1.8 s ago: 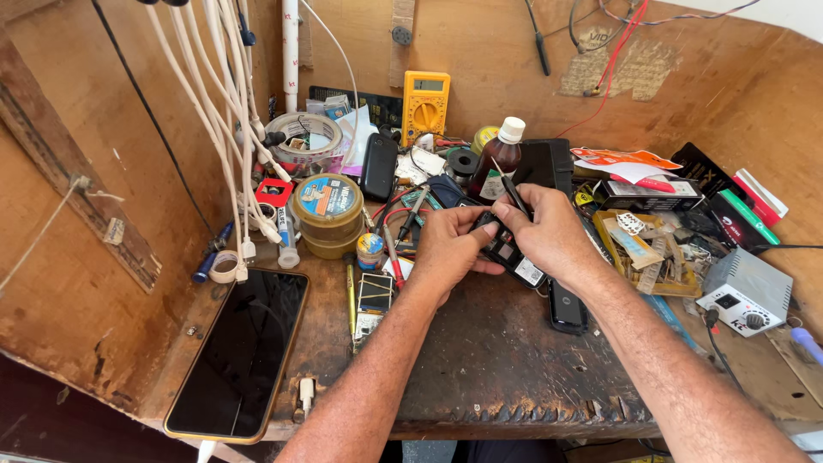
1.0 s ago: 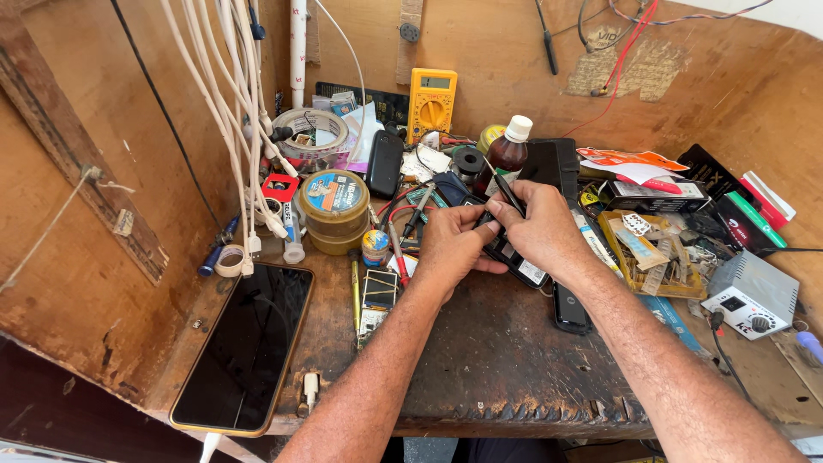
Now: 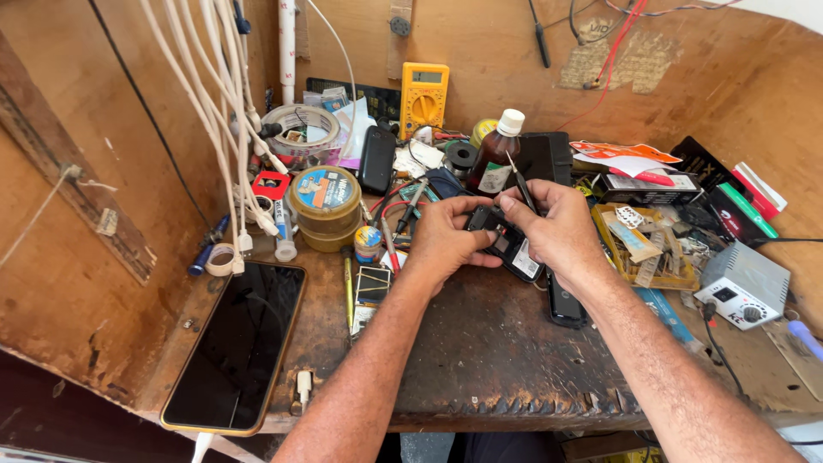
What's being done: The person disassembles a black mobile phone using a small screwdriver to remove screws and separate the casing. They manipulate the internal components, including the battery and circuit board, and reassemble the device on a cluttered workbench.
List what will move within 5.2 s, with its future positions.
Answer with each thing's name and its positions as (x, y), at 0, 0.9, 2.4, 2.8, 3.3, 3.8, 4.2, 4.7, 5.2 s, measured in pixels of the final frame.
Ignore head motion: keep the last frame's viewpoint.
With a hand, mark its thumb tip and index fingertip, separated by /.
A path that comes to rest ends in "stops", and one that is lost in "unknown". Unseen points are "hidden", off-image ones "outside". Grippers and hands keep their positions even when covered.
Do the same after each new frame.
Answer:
black mobile phone with open back: (507, 243) (502, 236) (456, 235) (459, 235) (489, 246) (471, 255) (471, 262) (471, 263) (485, 256)
small black screwdriver: (523, 188) (525, 209) (504, 229) (497, 232) (538, 180) (517, 219) (522, 226) (508, 237) (525, 215)
left hand: (493, 235)/(495, 204) (471, 201)/(493, 200) (440, 185)/(428, 195) (443, 184)/(430, 193) (475, 203)/(471, 198) (452, 212)/(451, 209) (453, 216)/(452, 213) (454, 217)/(453, 215) (463, 211)/(463, 210)
right hand: (504, 200)/(503, 205) (499, 245)/(518, 220) (499, 252)/(497, 239) (497, 251)/(502, 242) (526, 194)/(533, 206) (509, 233)/(517, 228) (508, 244)/(520, 242) (494, 261)/(503, 248) (515, 221)/(527, 221)

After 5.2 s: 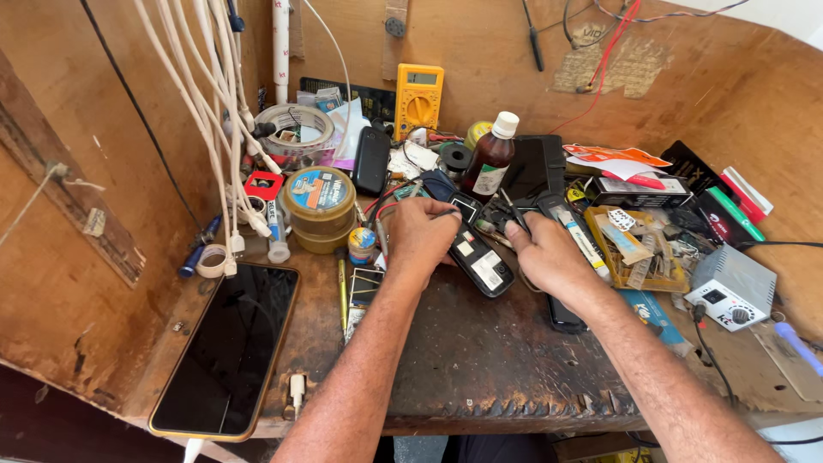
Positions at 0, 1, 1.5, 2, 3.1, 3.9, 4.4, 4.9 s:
black mobile phone with open back: (478, 258) (484, 277) (485, 278) (503, 273) stops
small black screwdriver: (518, 217) (517, 233) (504, 240) (516, 199) (500, 207) (541, 202) (535, 194) (523, 207)
left hand: (457, 213)/(456, 212) (467, 236)/(462, 232) (465, 237)/(462, 235) (489, 237)/(489, 230) stops
right hand: (508, 223)/(520, 223) (507, 253)/(511, 246) (498, 257)/(507, 251) (498, 217)/(497, 226) (478, 223)/(481, 224) (537, 205)/(537, 198) (531, 187)/(543, 159) (524, 201)/(534, 179)

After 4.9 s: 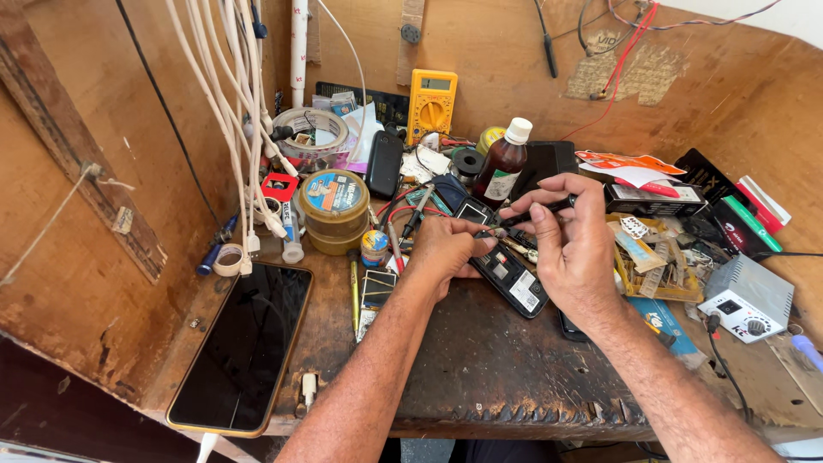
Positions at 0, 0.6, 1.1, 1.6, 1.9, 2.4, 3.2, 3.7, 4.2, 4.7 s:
small black screwdriver: (535, 212) (532, 213) (522, 213) (519, 197) stops
right hand: (536, 207)/(546, 185) (534, 208)/(542, 187) (506, 208)/(525, 200) (506, 199)/(527, 176) (502, 192)/(524, 177) (507, 208)/(531, 184) (506, 214)/(528, 202) (516, 218)/(523, 198) stops

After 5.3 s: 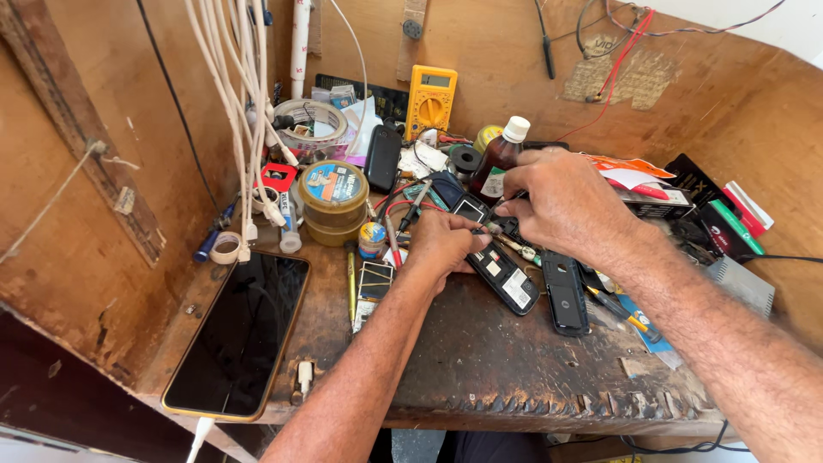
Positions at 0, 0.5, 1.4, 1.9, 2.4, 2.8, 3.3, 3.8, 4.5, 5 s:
black mobile phone with open back: (502, 274) (502, 272) (504, 270) (502, 267) (503, 267) (504, 265) (502, 265) (480, 210) stops
small black screwdriver: (512, 201) (508, 201) (504, 199) (505, 200) (505, 198) (502, 203) (507, 199) (545, 271) (514, 285) (514, 285)
flat white and yellow blade case: (598, 268) (598, 268) (598, 268) (598, 268) (598, 268) (598, 268) (598, 268) (598, 268) (598, 268) (572, 244)
left hand: (486, 238)/(485, 231) (487, 236)/(488, 229) (491, 233)/(487, 229) (489, 232)/(488, 226) (491, 230)/(485, 223) (490, 231)/(489, 222) (487, 230)/(487, 222) (451, 185)/(451, 173) (489, 218)/(487, 198) (454, 191)/(484, 193)
right hand: (505, 216)/(510, 203) (511, 221)/(511, 204) (506, 217)/(531, 211) (509, 216)/(526, 207) (508, 214)/(525, 202) (511, 217)/(519, 202) (501, 211)/(529, 207) (534, 268)/(543, 270) (559, 239)/(568, 241) (569, 261)/(590, 262)

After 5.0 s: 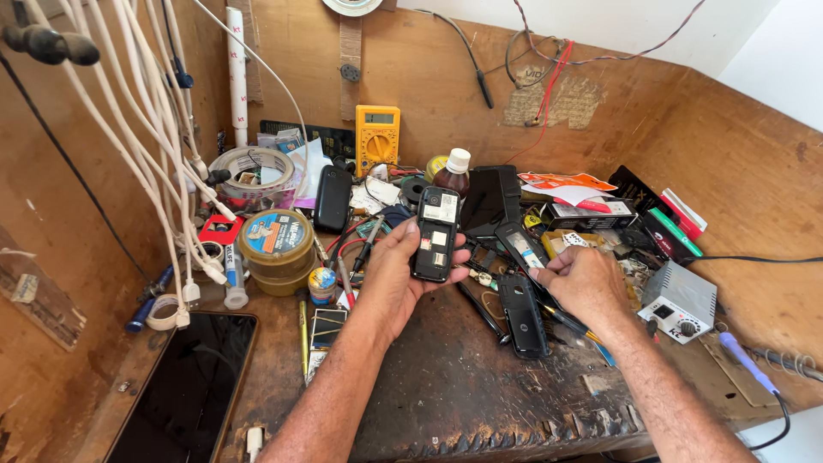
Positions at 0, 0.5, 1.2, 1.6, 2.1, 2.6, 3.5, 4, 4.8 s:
black phone battery: hidden hidden hidden hidden (543, 268) (543, 268) (552, 271) (479, 307) (451, 237)
flat white and yellow blade case: (531, 261) (551, 267) (517, 296) (517, 296) hidden hidden hidden hidden hidden
black keypad phone: (521, 255) (521, 255) (522, 251) (526, 240) (512, 283) stops
left hand: (410, 222)/(440, 220) (408, 221)/(438, 222) (407, 222)/(435, 221) (407, 219)/(434, 218) (407, 220)/(436, 220) (408, 221)/(436, 222) (408, 218)/(436, 217) (404, 216)/(430, 211) (417, 226)/(433, 204)
right hand: (532, 277)/(553, 276) (548, 263)/(558, 263) (515, 269)/(542, 242) (516, 259)/(555, 228) (554, 247)/(561, 240) (549, 291)/(531, 248) (546, 274)/(544, 256) (475, 308)/(476, 295) (471, 230)/(469, 218)

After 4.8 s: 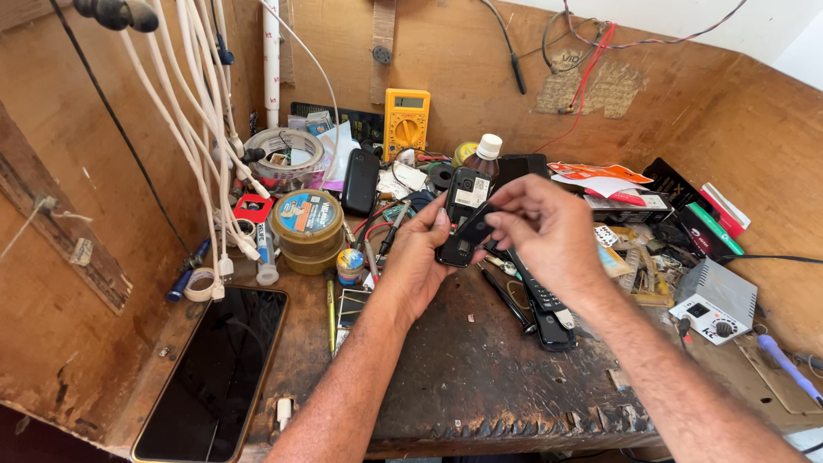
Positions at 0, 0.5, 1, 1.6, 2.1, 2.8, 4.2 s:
black mobile phone with open back: (463, 216) (467, 218) (465, 218) (456, 220) (444, 216) (454, 229) (454, 236)
black phone battery: (477, 225) (465, 240) (461, 238) (452, 235) (445, 230) (453, 246) (454, 255)
left hand: (442, 213)/(459, 192) (448, 212)/(464, 192) (444, 212)/(460, 188) (459, 218)/(465, 199) (449, 214)/(450, 193) (432, 205)/(458, 197) (450, 213)/(465, 216)
right hand: (497, 218)/(496, 207) (481, 228)/(480, 216) (477, 229)/(475, 209) (489, 251)/(486, 243) (471, 313)/(478, 307) (497, 237)/(499, 235) (480, 223)/(473, 220)

